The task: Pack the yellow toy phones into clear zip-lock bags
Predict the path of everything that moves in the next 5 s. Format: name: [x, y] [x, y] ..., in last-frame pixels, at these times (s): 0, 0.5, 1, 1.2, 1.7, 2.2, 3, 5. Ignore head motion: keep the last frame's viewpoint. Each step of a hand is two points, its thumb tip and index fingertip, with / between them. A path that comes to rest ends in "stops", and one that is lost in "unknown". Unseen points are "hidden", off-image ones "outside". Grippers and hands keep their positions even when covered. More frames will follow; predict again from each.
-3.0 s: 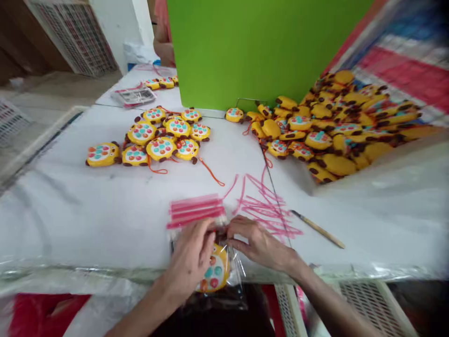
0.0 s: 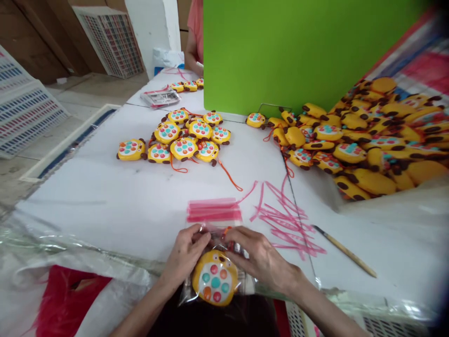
yellow toy phone: [215, 278] [218, 275] [215, 266] [220, 275] [219, 283] [219, 273] [217, 276] hidden
clear zip-lock bag: [213, 271] [218, 268] [216, 259] [221, 269] [216, 278] [217, 268] [216, 269] hidden
left hand: [212, 232]/[212, 236] [209, 231]/[211, 237] [215, 234]/[213, 235] [215, 232]/[216, 236] [213, 234]/[220, 241] [203, 234]/[204, 239] [204, 237]/[202, 241] unknown
right hand: [227, 250]/[224, 246] [225, 250]/[222, 250] [224, 252]/[218, 249] [224, 242]/[219, 237] [215, 236]/[212, 239] [300, 223]/[297, 226] [254, 235]/[250, 238] [235, 192]/[231, 192]

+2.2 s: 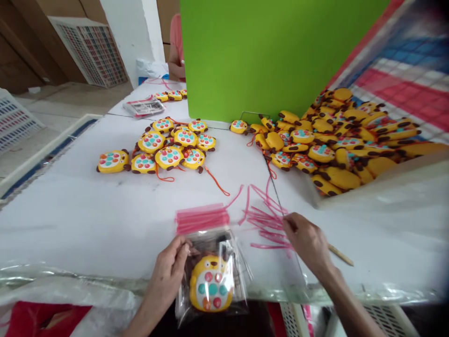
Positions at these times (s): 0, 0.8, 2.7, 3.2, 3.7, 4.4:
yellow toy phone: [212, 284] [210, 286] hidden [40, 159] stops
clear zip-lock bag: [210, 278] [209, 279] hidden [40, 159] stops
yellow toy phone: [193, 158] [193, 158] [193, 158] [194, 158] [203, 191] [185, 191]
right hand: [285, 223]/[282, 226] [242, 239]/[239, 242] [222, 198]/[219, 198] [199, 168]/[202, 174] [221, 198]/[219, 204] [262, 216]/[261, 224]

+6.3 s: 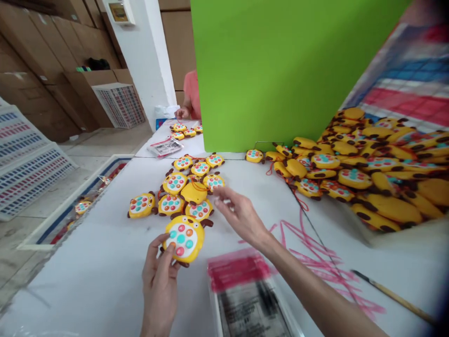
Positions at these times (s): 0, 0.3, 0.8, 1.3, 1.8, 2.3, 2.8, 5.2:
yellow toy phone: [184, 238] [219, 265] outside outside outside outside [272, 315] [264, 322]
left hand: [175, 242]/[168, 235] [203, 261]/[195, 250] [241, 292]/[252, 300] [248, 306]/outside [243, 307]/[250, 296] [240, 307]/[233, 279] [252, 312]/[234, 273] unknown
right hand: [216, 200]/[211, 190] [243, 254]/[232, 248] [290, 335]/[274, 281] [310, 299]/[287, 312] outside/[284, 334] [295, 320]/[277, 297] [278, 313]/[264, 291] [278, 305]/[271, 300]

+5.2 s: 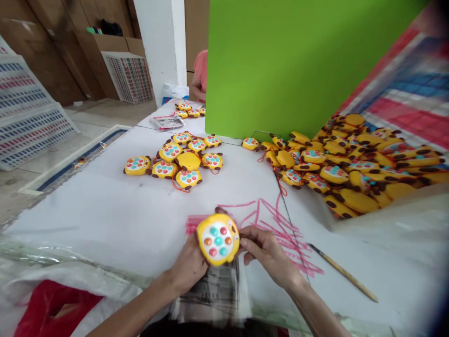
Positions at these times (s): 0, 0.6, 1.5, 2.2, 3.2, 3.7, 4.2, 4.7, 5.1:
yellow toy phone: [218, 239] [221, 236] [220, 269] [218, 260] [213, 283] [216, 288] [220, 294] [218, 285] [221, 286]
clear zip-lock bag: hidden [213, 284] [216, 284] [213, 293] [212, 288] [212, 283] [212, 290] [214, 279] [217, 279]
right hand: [235, 241]/[232, 242] [241, 236]/[240, 240] [238, 248]/[235, 258] [220, 268]/[222, 268] [217, 273]/[219, 274] [220, 260]/[221, 262] [206, 239]/[205, 247] [309, 249]/[310, 253] [298, 261]/[296, 258]

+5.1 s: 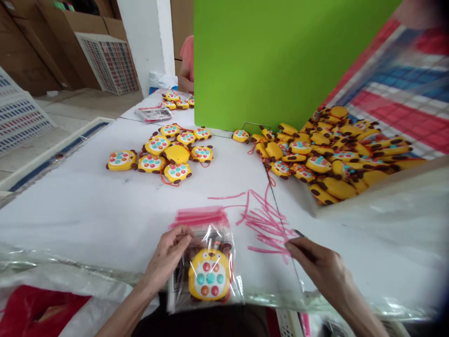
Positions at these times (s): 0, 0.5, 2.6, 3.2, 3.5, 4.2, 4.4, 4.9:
yellow toy phone: [121, 160] [121, 160] [150, 184] [195, 221] [195, 226] [214, 207] [212, 179] [208, 220]
left hand: [193, 233]/[191, 237] [188, 235]/[187, 237] [145, 179]/[144, 171] [196, 228]/[201, 232] [201, 233]/[204, 239] [202, 242]/[198, 229] [208, 252]/[206, 232] [202, 240]/[211, 234]
right hand: [283, 245]/[281, 242] [229, 238]/[232, 238] [220, 247]/[217, 252] [233, 240]/[226, 234] [235, 239]/[229, 230] [239, 200]/[231, 202] [239, 178]/[231, 182] [228, 208]/[224, 214]

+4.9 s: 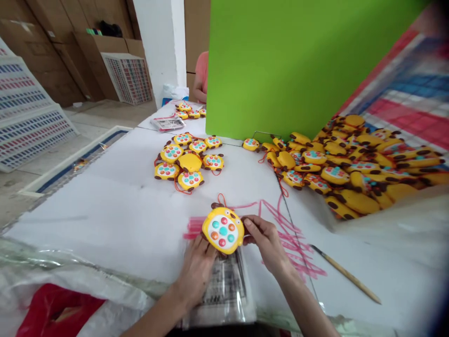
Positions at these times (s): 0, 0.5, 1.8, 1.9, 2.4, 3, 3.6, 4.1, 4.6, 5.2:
yellow toy phone: [223, 229] [226, 291] [221, 238] [226, 238] [225, 254] [225, 252] [221, 254] [219, 256] [222, 255] [219, 284]
clear zip-lock bag: [221, 279] [209, 287] [216, 297] [213, 295] [217, 293] [216, 294] [218, 291] [213, 294] [214, 293] [214, 283]
left hand: [215, 250]/[224, 244] [212, 257]/[223, 236] [214, 250]/[214, 250] [198, 239]/[200, 238] [204, 237]/[205, 245] [208, 234]/[207, 242] [208, 228]/[204, 232] [209, 228]/[205, 232] [210, 227]/[206, 233] [205, 226]/[205, 233]
right hand: [244, 219]/[238, 224] [236, 254]/[241, 271] [242, 235]/[240, 241] [247, 235]/[244, 241] [245, 241]/[245, 252] [242, 237]/[242, 247] [236, 245]/[229, 238] [229, 266]/[227, 260] [235, 262]/[231, 264] [236, 255]/[233, 259]

